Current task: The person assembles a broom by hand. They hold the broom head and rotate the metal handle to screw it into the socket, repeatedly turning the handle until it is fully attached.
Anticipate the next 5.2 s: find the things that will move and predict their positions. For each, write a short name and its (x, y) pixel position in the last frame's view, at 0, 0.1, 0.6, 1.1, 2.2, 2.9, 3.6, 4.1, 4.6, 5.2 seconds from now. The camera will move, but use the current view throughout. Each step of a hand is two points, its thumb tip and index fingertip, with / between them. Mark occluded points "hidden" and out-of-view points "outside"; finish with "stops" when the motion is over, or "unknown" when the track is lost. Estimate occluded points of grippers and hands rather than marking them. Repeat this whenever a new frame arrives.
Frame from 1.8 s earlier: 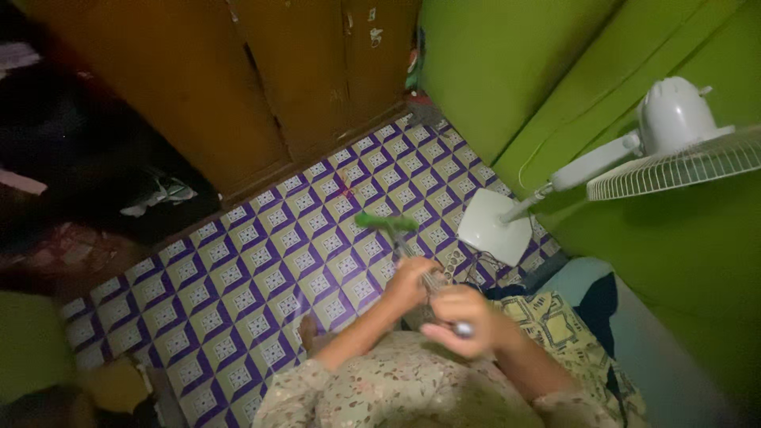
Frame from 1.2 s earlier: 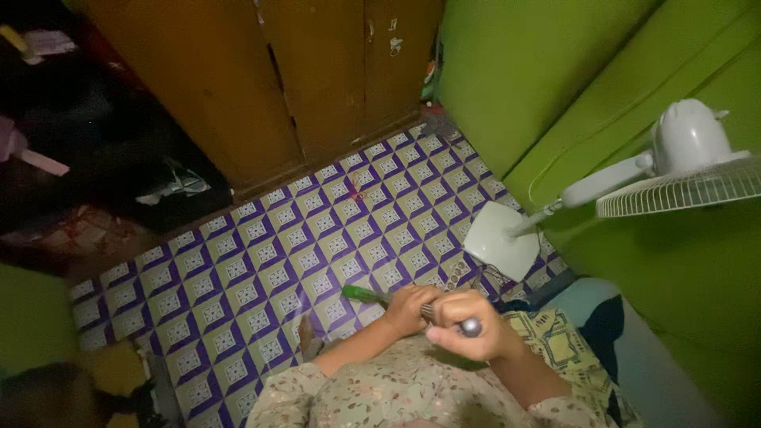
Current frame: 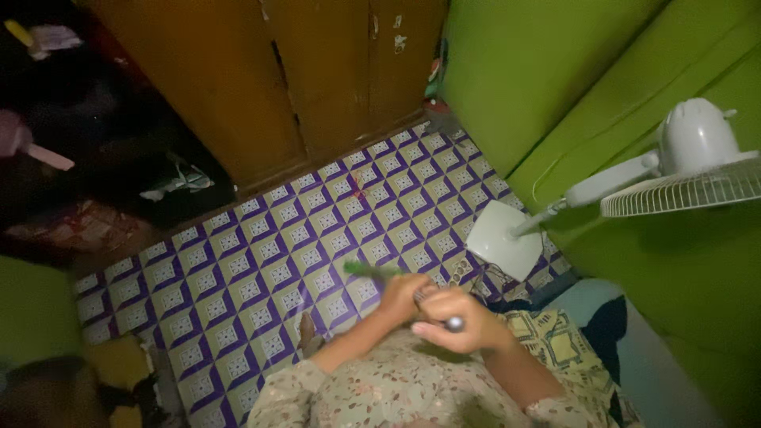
green-headed broom with metal handle: (404, 290) (399, 266) (385, 285) (320, 327) (325, 323) (340, 286) (300, 346) (327, 302) (346, 314) (360, 282)
left hand: (433, 302)/(428, 292) (421, 280)/(419, 270) (404, 287)/(410, 272) (349, 309)/(351, 294) (345, 318)/(347, 299) (363, 285)/(365, 273) (327, 331)/(331, 316) (366, 290)/(371, 289) (399, 315)/(397, 301) (388, 283)/(390, 272)
right hand: (419, 330)/(449, 329) (399, 324)/(426, 320) (463, 332)/(471, 326) (368, 292)/(374, 297) (349, 276)/(362, 285) (309, 354)/(330, 344) (327, 302)/(345, 306) (327, 344)/(360, 328) (386, 351)/(419, 336) (352, 342)/(377, 333)

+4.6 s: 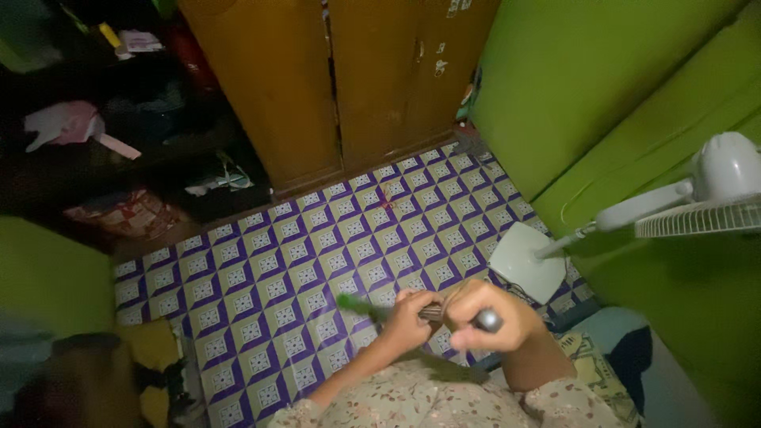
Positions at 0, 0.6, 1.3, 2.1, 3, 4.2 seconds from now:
green-headed broom with metal handle: (402, 313) (404, 287) (431, 320) (411, 299) (377, 296) (373, 300)
left hand: (444, 321)/(443, 307) (426, 292)/(428, 282) (468, 319)/(474, 309) (432, 309)/(440, 293) (409, 294)/(412, 286) (411, 309)/(409, 293)
right hand: (460, 343)/(487, 333) (406, 341)/(430, 335) (468, 336)/(497, 331) (477, 333)/(486, 329) (388, 333)/(408, 332) (380, 342)/(407, 331)

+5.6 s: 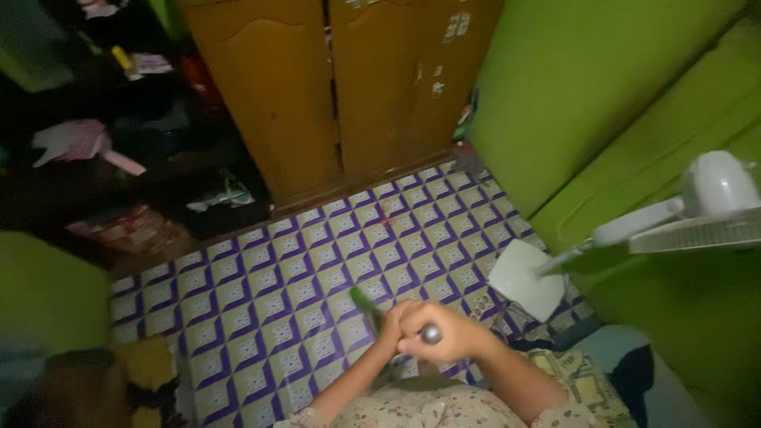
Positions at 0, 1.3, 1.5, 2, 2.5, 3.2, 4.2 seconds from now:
green-headed broom with metal handle: (385, 321) (354, 364) (351, 367) (391, 332) (423, 307) (437, 305) (487, 310)
left hand: (421, 319)/(420, 303) (372, 347)/(371, 338) (372, 350)/(374, 343) (422, 328)/(424, 317) (448, 318)/(449, 298) (467, 314)/(463, 299) (522, 322)/(519, 299)
right hand: (405, 352)/(425, 345) (393, 334)/(408, 328) (389, 335)/(406, 332) (427, 341)/(447, 338) (469, 385)/(476, 366) (473, 328)/(496, 326) (539, 318)/(561, 317)

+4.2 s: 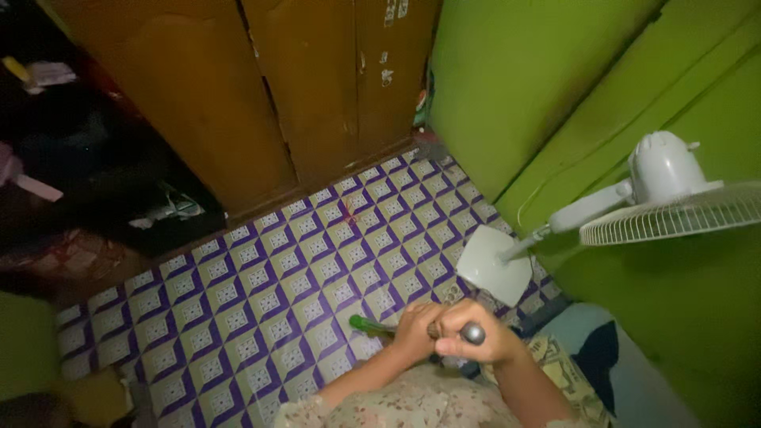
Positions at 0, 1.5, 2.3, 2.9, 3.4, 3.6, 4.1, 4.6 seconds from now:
green-headed broom with metal handle: (404, 332) (306, 380) (301, 354) (251, 411) (262, 408) (280, 397) (312, 349) (251, 392)
left hand: (450, 335)/(447, 312) (335, 362)/(337, 344) (346, 336)/(341, 326) (297, 379)/(290, 369) (305, 380)/(305, 371) (324, 371)/(327, 361) (350, 350)/(351, 343) (304, 361)/(302, 352)
right hand: (439, 347)/(466, 342) (343, 333)/(358, 336) outside/(354, 408) (264, 415)/(288, 392) (282, 400)/(304, 391) (306, 397)/(332, 378) outside/(348, 416) (320, 363)/(333, 361)

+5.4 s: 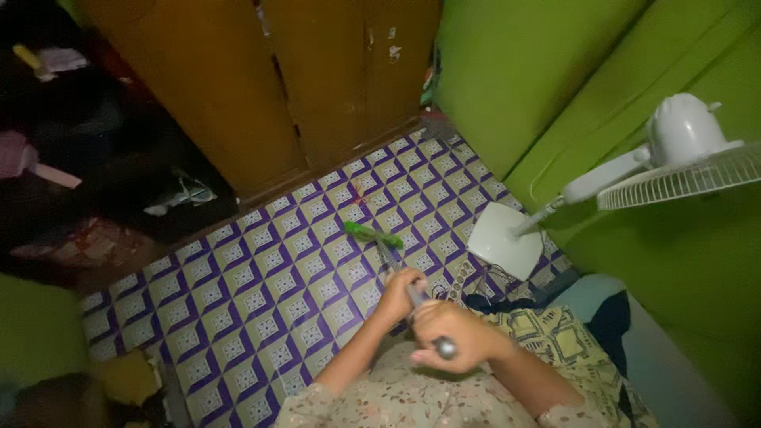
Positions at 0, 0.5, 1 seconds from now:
green-headed broom with metal handle: (397, 269) (426, 309) (426, 251)
left hand: (422, 290)/(422, 282) (465, 312)/(468, 293) (444, 278)/(437, 267)
right hand: (417, 361)/(443, 351) (455, 326)/(482, 326) (413, 329)/(433, 323)

